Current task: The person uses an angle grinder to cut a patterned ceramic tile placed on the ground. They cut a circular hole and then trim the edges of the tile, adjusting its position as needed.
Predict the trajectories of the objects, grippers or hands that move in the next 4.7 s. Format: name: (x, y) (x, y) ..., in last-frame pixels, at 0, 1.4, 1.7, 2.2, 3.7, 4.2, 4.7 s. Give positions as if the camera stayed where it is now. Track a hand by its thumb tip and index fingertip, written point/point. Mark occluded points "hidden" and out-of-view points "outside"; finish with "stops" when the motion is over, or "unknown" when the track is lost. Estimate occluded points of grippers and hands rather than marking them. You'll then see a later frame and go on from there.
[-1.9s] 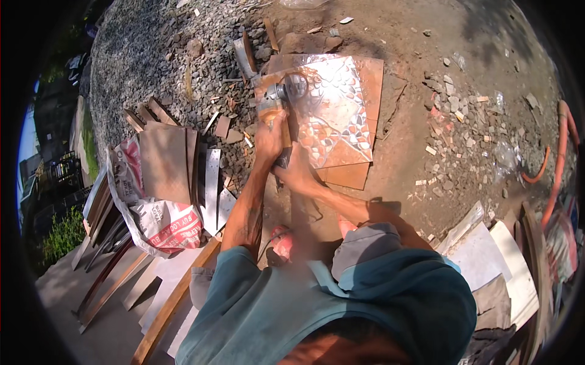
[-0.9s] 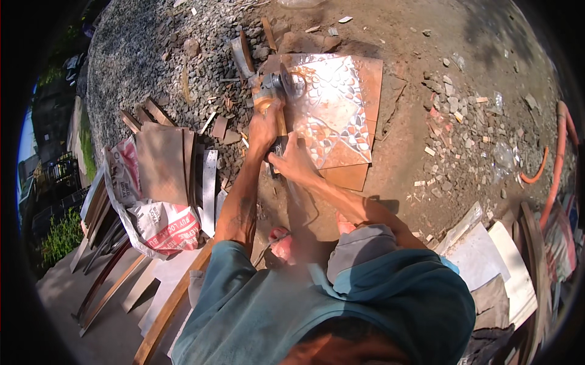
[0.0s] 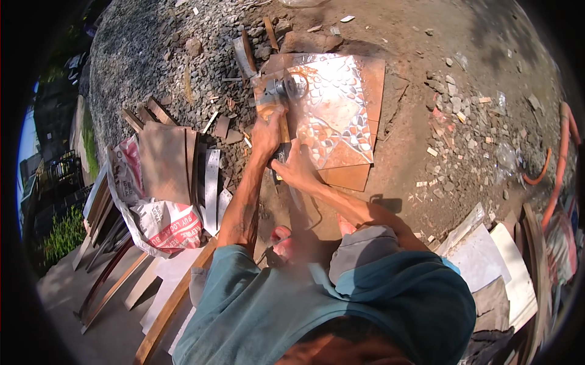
yellow angle grinder: (279, 118) (273, 123) (273, 123) (271, 118) (267, 123) (268, 122) (266, 117)
left hand: (280, 108)/(270, 117) (272, 119)/(273, 117) (269, 123)/(269, 113) (270, 109)/(273, 111) (267, 114)/(263, 121) (268, 113)/(265, 121) (266, 108)/(267, 114)
right hand: (272, 162)/(292, 143) (268, 169)/(286, 152) (268, 169)/(286, 153) (265, 160)/(287, 143) (261, 167)/(282, 150) (261, 166)/(281, 151) (260, 160)/(280, 147)

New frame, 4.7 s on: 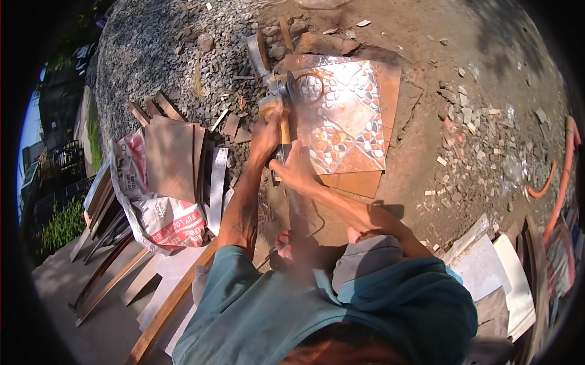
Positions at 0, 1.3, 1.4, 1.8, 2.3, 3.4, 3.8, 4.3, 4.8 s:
yellow angle grinder: (279, 119) (296, 126) (295, 125) (295, 122) (296, 115) (300, 120) (300, 117) (299, 115) (245, 150)
left hand: (279, 109)/(279, 116) (295, 116)/(292, 121) (293, 114)/(290, 120) (292, 111)/(291, 120) (295, 101)/(293, 112) (298, 108)/(296, 112) (300, 105)/(291, 117) (299, 102)/(297, 110) (227, 136)/(246, 137)
right hand: (271, 163)/(291, 150) (288, 171)/(307, 156) (287, 171)/(307, 154) (287, 167)/(309, 150) (286, 158)/(311, 140) (292, 164)/(314, 147) (292, 162)/(314, 145) (291, 158)/(313, 143) (369, 162)/(388, 153)

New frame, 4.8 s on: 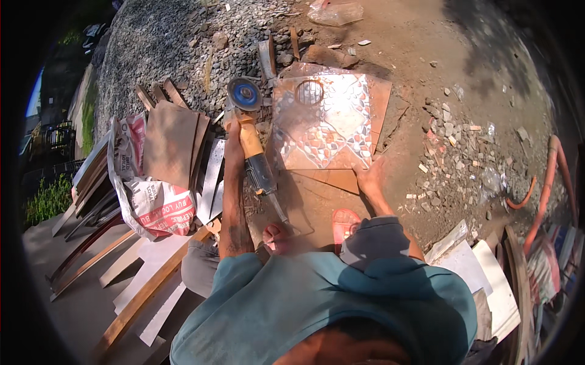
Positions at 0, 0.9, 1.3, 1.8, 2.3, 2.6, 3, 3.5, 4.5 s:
yellow angle grinder: (250, 137) (236, 157) (269, 159) (330, 151) (328, 151) (328, 149) (329, 144) (330, 139) (339, 151)
patterned ceramic tile: (322, 121) (350, 130) (325, 127) stops
left hand: (236, 122)/(252, 126) (233, 147)/(243, 148) (270, 148)/(275, 152) (337, 141)/(327, 144) (334, 143)/(315, 145) (336, 141)/(317, 144) (334, 133)/(319, 138) (334, 129)/(335, 134) (342, 138)/(331, 142)
right hand: (358, 164)/(376, 158) (361, 163)/(363, 155) (300, 173)/(295, 180) (314, 192)/(328, 170) (310, 195)/(331, 171) (311, 187)/(329, 167) (312, 180)/(324, 163) (309, 175)/(322, 160) (320, 197)/(338, 170)

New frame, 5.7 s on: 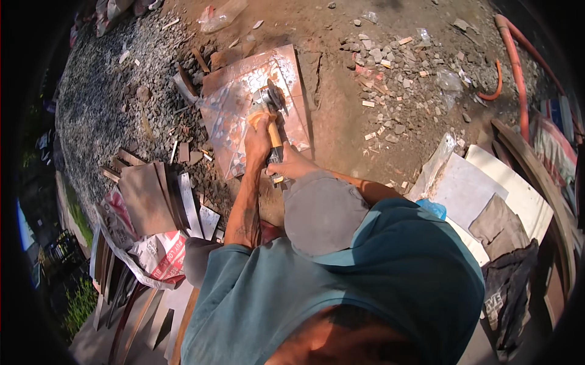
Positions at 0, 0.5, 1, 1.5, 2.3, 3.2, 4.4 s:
yellow angle grinder: (271, 130) (264, 131) (253, 139) (242, 146) (228, 156) (261, 134) (264, 135)
left hand: (264, 115)/(265, 122) (255, 120)/(263, 124) (246, 125)/(251, 127) (232, 133)/(239, 133) (216, 147)/(226, 146) (258, 120)/(264, 120) (262, 124)/(263, 125)
right hand: (268, 170)/(281, 149) (265, 175)/(279, 149) (296, 153)/(316, 135) (295, 143)/(315, 133) (283, 152)/(286, 157) (298, 151)/(306, 149) (299, 151)/(305, 150)

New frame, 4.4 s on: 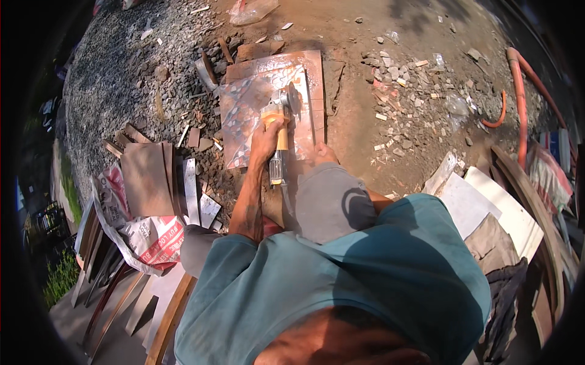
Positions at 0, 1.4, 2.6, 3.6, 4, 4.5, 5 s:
yellow angle grinder: (279, 132) (262, 141) (261, 133) (254, 142) stops
left hand: (279, 121)/(278, 123) (263, 131)/(266, 133) (261, 122)/(264, 128) (251, 131)/(255, 132) (257, 127)/(260, 133) stops

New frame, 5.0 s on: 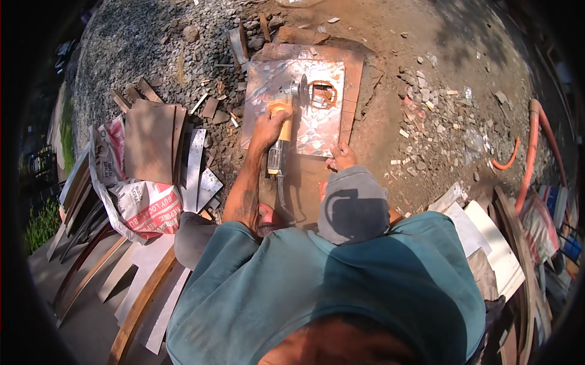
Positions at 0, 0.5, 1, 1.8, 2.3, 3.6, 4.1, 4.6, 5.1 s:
yellow angle grinder: (282, 124) (282, 124) (248, 131) (284, 137) (284, 138) (208, 142) (241, 142) (237, 143) (225, 152)
patterned ceramic tile: (293, 107) (294, 107) (297, 99) (286, 109) (285, 110) (299, 66) (309, 89) (310, 93) (300, 83)
left hand: (287, 112)/(282, 117) (286, 111)/(282, 116) (242, 119)/(252, 122) (279, 124)/(277, 130) (285, 123)/(274, 132) (202, 138)/(217, 134) (226, 126)/(246, 134) (219, 126)/(242, 133) (205, 137)/(229, 139)
right hand: (330, 145)/(330, 149) (330, 145)/(329, 147) (326, 116)/(326, 113) (314, 141)/(309, 133) (310, 142)/(306, 133) (323, 101)/(321, 92) (318, 147)/(309, 136) (342, 150)/(335, 125) (330, 136)/(314, 127)

